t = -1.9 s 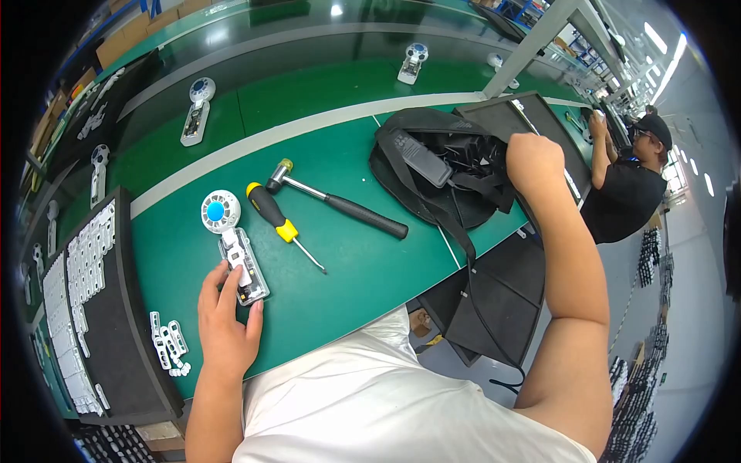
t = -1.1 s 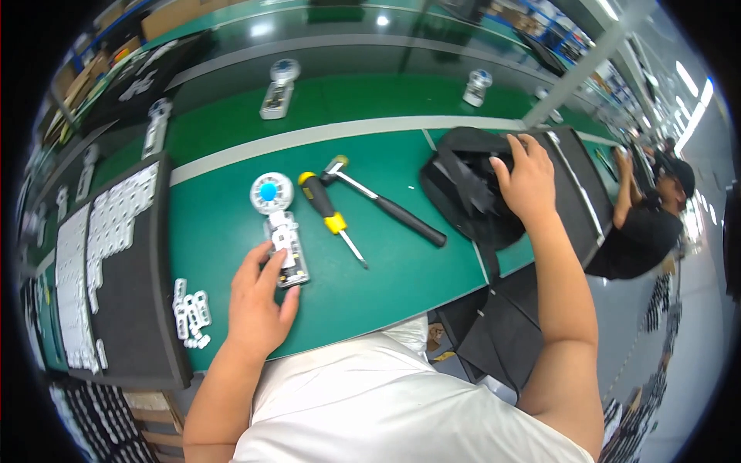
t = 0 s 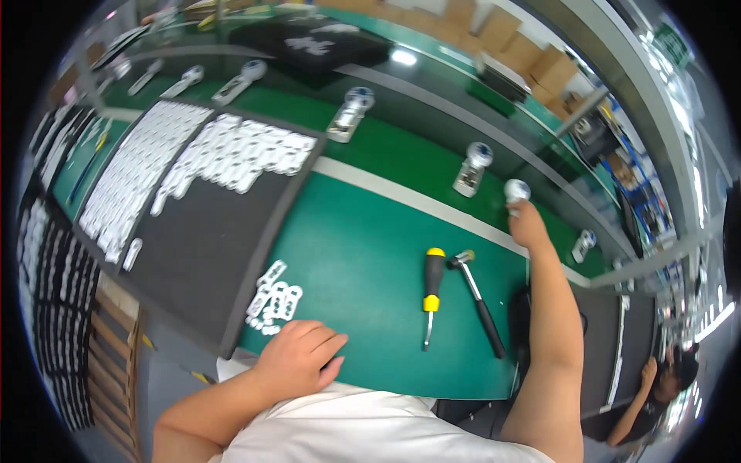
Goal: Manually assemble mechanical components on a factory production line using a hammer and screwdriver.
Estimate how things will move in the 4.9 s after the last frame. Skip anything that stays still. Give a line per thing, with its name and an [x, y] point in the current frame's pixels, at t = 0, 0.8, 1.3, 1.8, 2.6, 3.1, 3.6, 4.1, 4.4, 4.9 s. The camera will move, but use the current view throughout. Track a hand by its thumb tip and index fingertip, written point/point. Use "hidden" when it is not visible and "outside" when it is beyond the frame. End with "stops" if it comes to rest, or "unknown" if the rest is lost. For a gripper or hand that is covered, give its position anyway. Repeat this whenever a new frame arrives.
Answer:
white handheld fan with blue hub: [518, 203] [581, 278] stops
white handheld fan with blue hub: [472, 169] [480, 181] [381, 318] [399, 323] [404, 307] [399, 317] [385, 324] [395, 314] [402, 308] [406, 299]
white plastic cover plate: [132, 253] [136, 246] [191, 265] [375, 331] [386, 317] [376, 320] [275, 299] stops
white plastic cover plate: [159, 203] [159, 203] [159, 203] [159, 203] [159, 203] [159, 203] [159, 203] [166, 192] [163, 194] [330, 308]
left hand: [334, 358]/[341, 338] [142, 247]/[138, 242] [180, 258]/[191, 263] [360, 317]/[374, 326] [373, 315]/[383, 313] [346, 319]/[349, 319] [266, 310]/[259, 306] [171, 198]/[162, 197] [164, 196]/[158, 198] [309, 291]/[321, 290]
right hand: [515, 218]/[507, 206] [484, 196]/[483, 180] [386, 336]/[396, 300] [370, 352]/[381, 325] [378, 333]/[393, 309] [375, 343]/[392, 311] [396, 326]/[399, 307] [398, 323]/[398, 308] [398, 319]/[398, 305] [378, 339]/[390, 317]

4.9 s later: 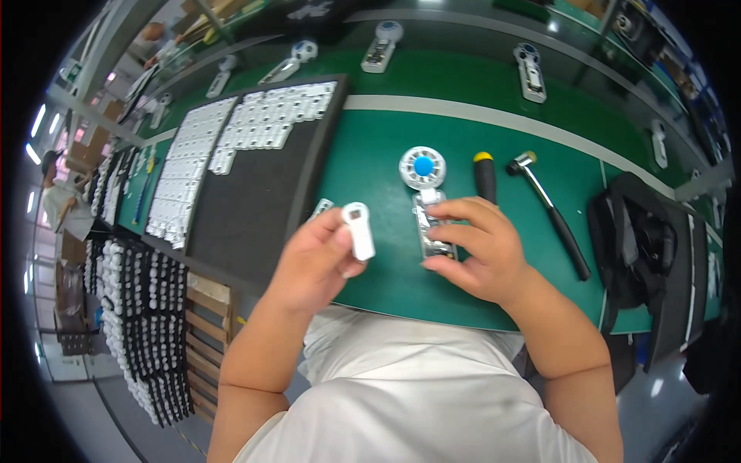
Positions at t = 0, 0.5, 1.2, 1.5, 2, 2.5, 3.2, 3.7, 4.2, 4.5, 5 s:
white handheld fan with blue hub: [430, 201] [426, 215] [432, 207] [434, 208] [427, 209] [436, 209] [429, 214] [429, 217] [441, 207] [449, 203] [450, 212]
white plastic cover plate: [359, 230] [465, 199] [472, 211] [467, 217] [444, 227] stops
small mallet with black handle: [552, 213] [552, 213] [552, 213] [552, 213] [552, 213] [552, 213] [520, 253] [528, 264] [567, 207] [555, 207] [560, 216]
left hand: [340, 219]/[356, 217] [438, 247]/[423, 206] [449, 268]/[444, 213] [449, 271]/[447, 215] [450, 271]/[441, 191] [440, 286]/[450, 247] [437, 280]/[451, 245] [439, 281]/[450, 247] [443, 273]/[444, 234] stops
right hand: [429, 262]/[434, 234] [462, 229]/[465, 194] [479, 235]/[483, 207] [474, 241]/[474, 211] [455, 251]/[452, 223] [467, 247]/[462, 213] [520, 264]/[509, 223] [515, 267]/[512, 212] [564, 206]/[559, 176] [554, 215]/[554, 186] [471, 248]/[464, 206]

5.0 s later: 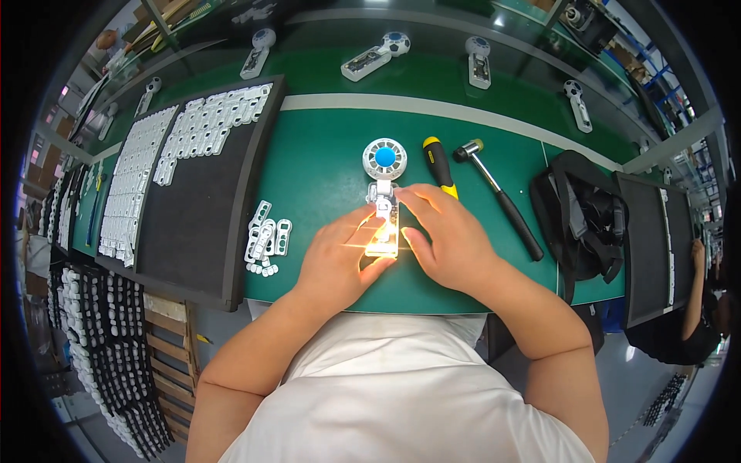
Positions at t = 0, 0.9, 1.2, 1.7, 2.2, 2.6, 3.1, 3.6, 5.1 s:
white handheld fan with blue hub: [383, 196] [463, 72] [556, 122] stops
soccer-ball patterned handheld fan: [376, 57] [376, 57] [410, 53] [416, 72] [371, 204] [368, 212] [374, 214] [378, 208] [381, 207]
white plastic cover plate: hidden hidden hidden hidden [172, 163] [339, 228] [409, 219] [410, 218] [382, 225]
left hand: [386, 262]/[380, 221] [347, 285]/[349, 263] [345, 285]/[347, 268] [228, 228]/[226, 213] [174, 170]/[169, 173] [313, 227]/[328, 226] [386, 266]/[371, 219] [391, 267]/[379, 217] [373, 274]/[384, 247]
right hand: [413, 234]/[403, 193] [460, 123]/[451, 107] [404, 74]/[413, 55] [422, 105]/[419, 86] [385, 278]/[375, 250] [363, 261]/[360, 225] [416, 243]/[416, 213] [419, 240]/[417, 212] [478, 192]/[489, 164]

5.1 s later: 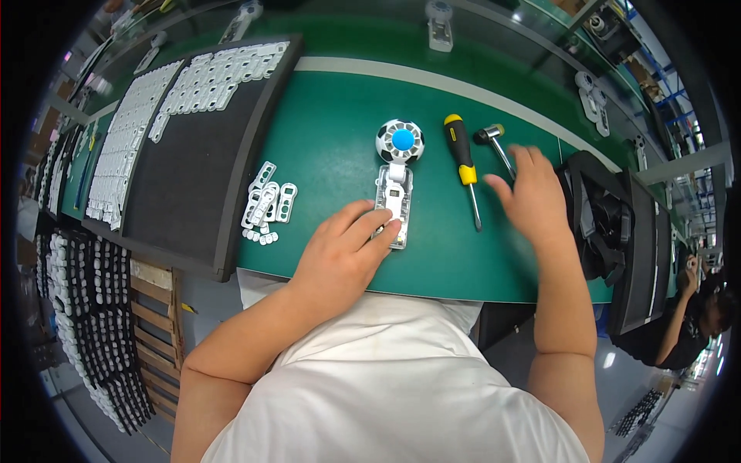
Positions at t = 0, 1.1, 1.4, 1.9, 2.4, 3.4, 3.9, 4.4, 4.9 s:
soccer-ball patterned handheld fan: [396, 181] [391, 166] [392, 166] [393, 160] [396, 163] [425, 158] [465, 33] [527, 42] [527, 42]
white plastic cover plate: [394, 200] [379, 185] [384, 180] [387, 174] [392, 179] [426, 177] [468, 39] [532, 49] [532, 49]
small mallet with black handle: [518, 182] [449, 214] [472, 199] [448, 202] [527, 179] [515, 176] [505, 171] [523, 189] [523, 189]
left hand: [379, 252]/[395, 224] [380, 229]/[396, 205] [392, 232]/[399, 198] [394, 232]/[400, 191] [395, 232]/[395, 189] [384, 233]/[383, 179] [440, 63]/[424, 20] [483, 239]/[512, 211] [479, 243]/[508, 221]
right hand: [493, 178]/[507, 151] [451, 216]/[436, 178] [467, 200]/[455, 160] [451, 204]/[438, 164] [521, 175]/[519, 152] [506, 175]/[509, 152] [495, 174]/[500, 153] [582, 234]/[592, 217] [563, 230]/[588, 211]

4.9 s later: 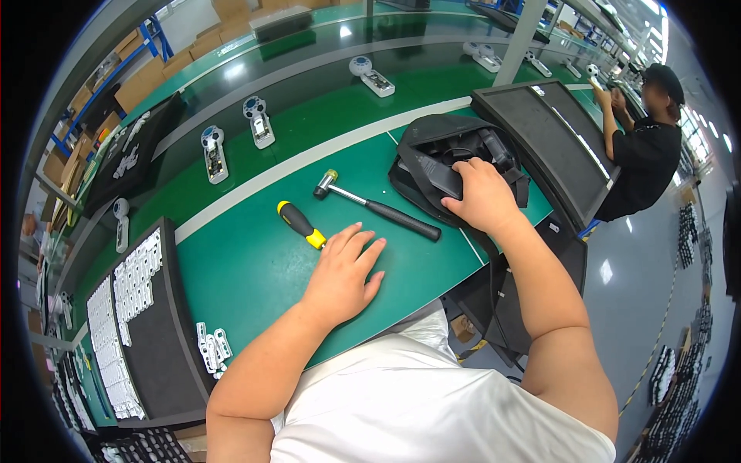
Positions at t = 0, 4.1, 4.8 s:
soccer-ball patterned handheld fan: [214, 154] [214, 154] [323, 90]
right hand: [448, 201]/[458, 165] [470, 197]/[462, 161] [349, 104]/[347, 80]

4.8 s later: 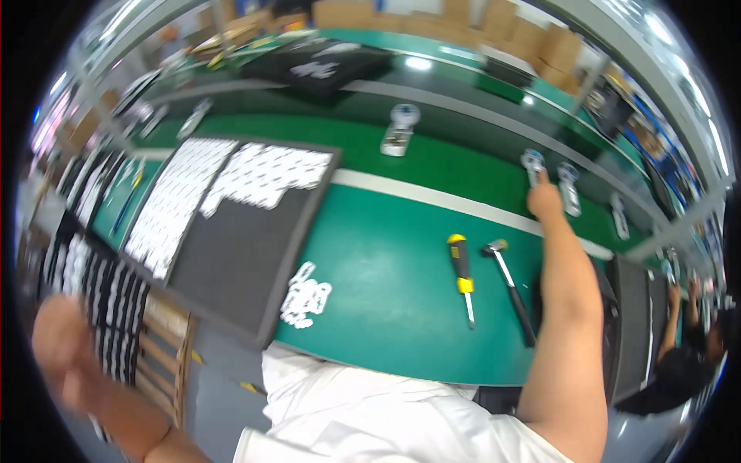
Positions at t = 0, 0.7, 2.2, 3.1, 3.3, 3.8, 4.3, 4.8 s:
soccer-ball patterned handheld fan: [535, 172] [398, 277] [406, 276] [400, 278] stops
white plastic cover plate: hidden hidden [426, 281] [407, 290] stops
small mallet with black handle: [513, 292] [513, 292] [513, 292] [513, 292] [513, 292] [513, 292] [461, 318] [470, 313]
left hand: [104, 329]/[103, 306] [267, 188]/[256, 188] [411, 323]/[405, 274] [412, 326]/[400, 263] [409, 324]/[400, 265] [396, 338]/[405, 303] stops
right hand: [529, 188]/[539, 167] [370, 326]/[386, 280] [426, 305]/[433, 278] [409, 310]/[411, 286] [409, 310]/[410, 286] [473, 286]/[482, 260] [472, 318]/[468, 284] [459, 318]/[455, 277]

